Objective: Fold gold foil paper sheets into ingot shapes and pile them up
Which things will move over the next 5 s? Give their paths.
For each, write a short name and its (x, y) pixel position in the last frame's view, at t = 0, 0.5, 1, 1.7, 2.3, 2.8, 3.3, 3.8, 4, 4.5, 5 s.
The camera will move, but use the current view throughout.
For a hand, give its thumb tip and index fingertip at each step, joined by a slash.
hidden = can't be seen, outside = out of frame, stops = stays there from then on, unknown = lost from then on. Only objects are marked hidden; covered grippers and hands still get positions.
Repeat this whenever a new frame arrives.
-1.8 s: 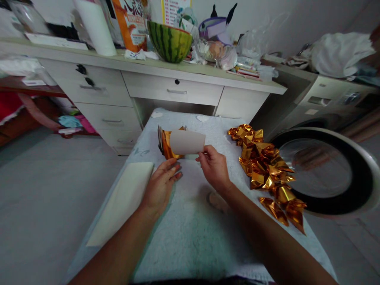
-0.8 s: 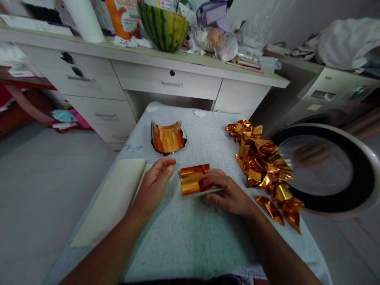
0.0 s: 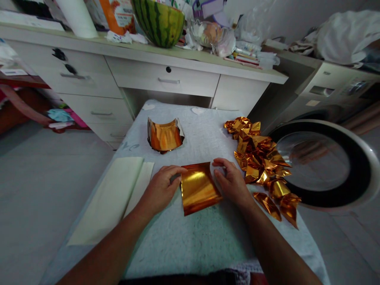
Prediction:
gold foil sheet: (199, 188) (202, 186) (202, 178) (195, 181) (194, 182) (194, 180) (195, 184) stops
left hand: (182, 178)/(189, 173) (183, 176)/(183, 165) (188, 182)/(189, 166) (191, 189)/(194, 190) (184, 179)/(186, 177) (183, 178)/(183, 173) (186, 179)/(190, 177) (189, 177)/(189, 181) (188, 176)/(188, 183) stops
right hand: (216, 171)/(213, 162) (214, 169)/(215, 171) (216, 173)/(214, 165) (207, 178)/(205, 182) (203, 179)/(207, 162) (201, 179)/(204, 165) (205, 174)/(207, 173) (207, 171)/(208, 175) stops

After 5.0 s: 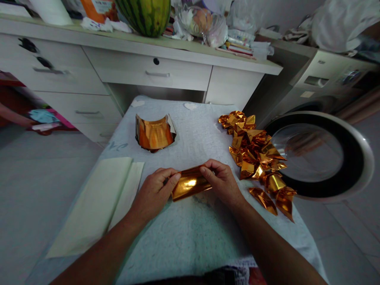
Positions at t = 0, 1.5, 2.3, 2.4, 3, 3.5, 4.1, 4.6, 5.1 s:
left hand: (180, 175)/(181, 184) (178, 176)/(181, 181) (178, 178)/(178, 181) (177, 177)/(178, 180) (177, 177)/(180, 174) (188, 191)/(195, 185) (188, 197)/(196, 183) (195, 209)/(198, 187) (188, 225)/(192, 193)
right hand: (201, 168)/(201, 174) (199, 169)/(201, 175) (198, 171)/(199, 178) (198, 171)/(199, 177) (197, 173)/(198, 178) (197, 172)/(199, 178) (197, 173)/(199, 177) (200, 174)/(194, 175) (195, 181)/(191, 179)

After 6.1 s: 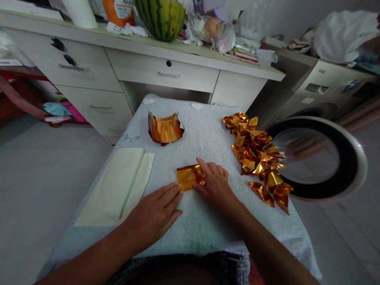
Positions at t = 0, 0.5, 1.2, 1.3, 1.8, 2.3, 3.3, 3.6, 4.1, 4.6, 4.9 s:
left hand: (179, 208)/(183, 195) (178, 208)/(183, 195) (190, 191)/(190, 187) (191, 192)/(189, 188) (189, 185)/(189, 188) (186, 181)/(185, 185) (185, 179)/(180, 182) stops
right hand: (196, 184)/(197, 160) (211, 179)/(211, 157) (200, 189)/(196, 184) (201, 186)/(196, 182) (203, 183)/(203, 184) (203, 177)/(205, 180) (202, 177)/(207, 178) (201, 176)/(207, 179) (205, 176)/(210, 176) (201, 178)/(199, 175) (202, 179)/(204, 174)

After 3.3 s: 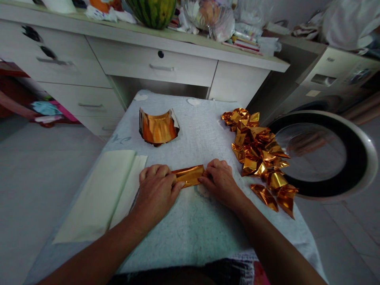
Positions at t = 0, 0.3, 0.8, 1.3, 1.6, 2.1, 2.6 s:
right hand: (200, 179)/(205, 181) (199, 179)/(205, 181) (203, 178)/(208, 177) (198, 181)/(196, 178) (200, 182)/(202, 177) (203, 178)/(206, 179) (201, 178)/(205, 182)

